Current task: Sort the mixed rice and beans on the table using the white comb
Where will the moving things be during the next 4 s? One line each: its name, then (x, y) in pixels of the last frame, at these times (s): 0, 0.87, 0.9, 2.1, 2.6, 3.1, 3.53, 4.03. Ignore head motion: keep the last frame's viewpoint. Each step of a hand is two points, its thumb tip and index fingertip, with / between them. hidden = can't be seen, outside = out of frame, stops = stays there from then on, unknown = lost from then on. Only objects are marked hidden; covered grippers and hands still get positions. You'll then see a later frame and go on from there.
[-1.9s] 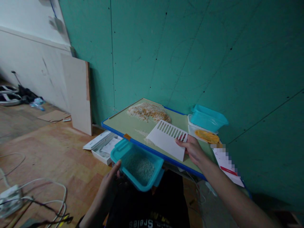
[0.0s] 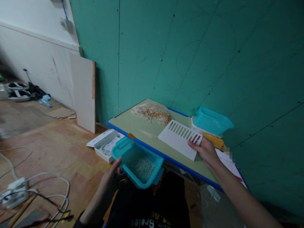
white slotted plastic comb: (181, 139) (156, 136) (156, 136) (170, 134) (154, 136) (167, 128) (152, 129) (152, 131)
teal plastic container with latches: (138, 163) (136, 161) (136, 161) (135, 159) (134, 159) (132, 159) stops
small heap of white rice: (148, 134) (139, 144) (139, 145) (145, 134) (139, 144) (145, 132) (142, 135) (135, 160)
left hand: (122, 158)/(116, 175) (120, 156)/(114, 174) (120, 156)/(114, 173) (119, 157)/(113, 172) (118, 155)/(113, 170) (116, 155)/(111, 170) (115, 153)/(110, 168) (116, 153)/(112, 167)
right hand: (186, 141)/(189, 139) (163, 137)/(165, 132) (162, 137)/(165, 132) (175, 137)/(178, 133) (161, 136)/(163, 132) (172, 129)/(176, 127) (158, 130)/(161, 126) (158, 132)/(161, 128)

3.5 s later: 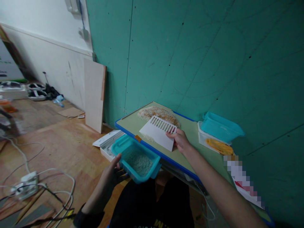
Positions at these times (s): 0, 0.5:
small heap of white rice: (148, 138) (140, 163)

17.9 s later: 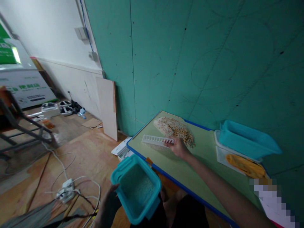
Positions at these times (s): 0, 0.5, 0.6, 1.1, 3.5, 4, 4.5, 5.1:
white slotted plastic comb: (157, 142) (163, 133) (162, 134) (146, 143) (154, 146) (187, 149) (187, 160) (177, 160)
teal plastic container with latches: (136, 188) (138, 189) (137, 189) (138, 189) hidden hidden (155, 191) (151, 189)
small heap of white rice: (143, 192) (144, 192) (144, 192) (145, 191) hidden hidden (162, 195) (158, 192)
right hand: (163, 143)/(163, 144) (170, 139)/(169, 139) (168, 139)/(168, 141) (151, 148)/(150, 151) (164, 150)/(160, 149) (193, 153)/(198, 146) (197, 163)/(200, 155) (186, 162)/(189, 153)

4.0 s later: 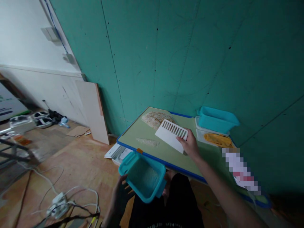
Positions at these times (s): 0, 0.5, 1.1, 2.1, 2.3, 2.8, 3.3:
white slotted plastic comb: (171, 135) (172, 144) (163, 145) (169, 142) (165, 142) (155, 144) (168, 139)
teal plastic container with latches: hidden (148, 176) (145, 175) (142, 174) (142, 174) (141, 171) (139, 171)
small heap of white rice: hidden (154, 178) (151, 176) (148, 176) (148, 176) (147, 174) (146, 174)
right hand: (176, 137)/(180, 131) (180, 144)/(182, 138) (171, 145)/(173, 138) (176, 142)/(179, 137) (172, 142)/(174, 137) (162, 144)/(165, 139) (175, 140)/(179, 134)

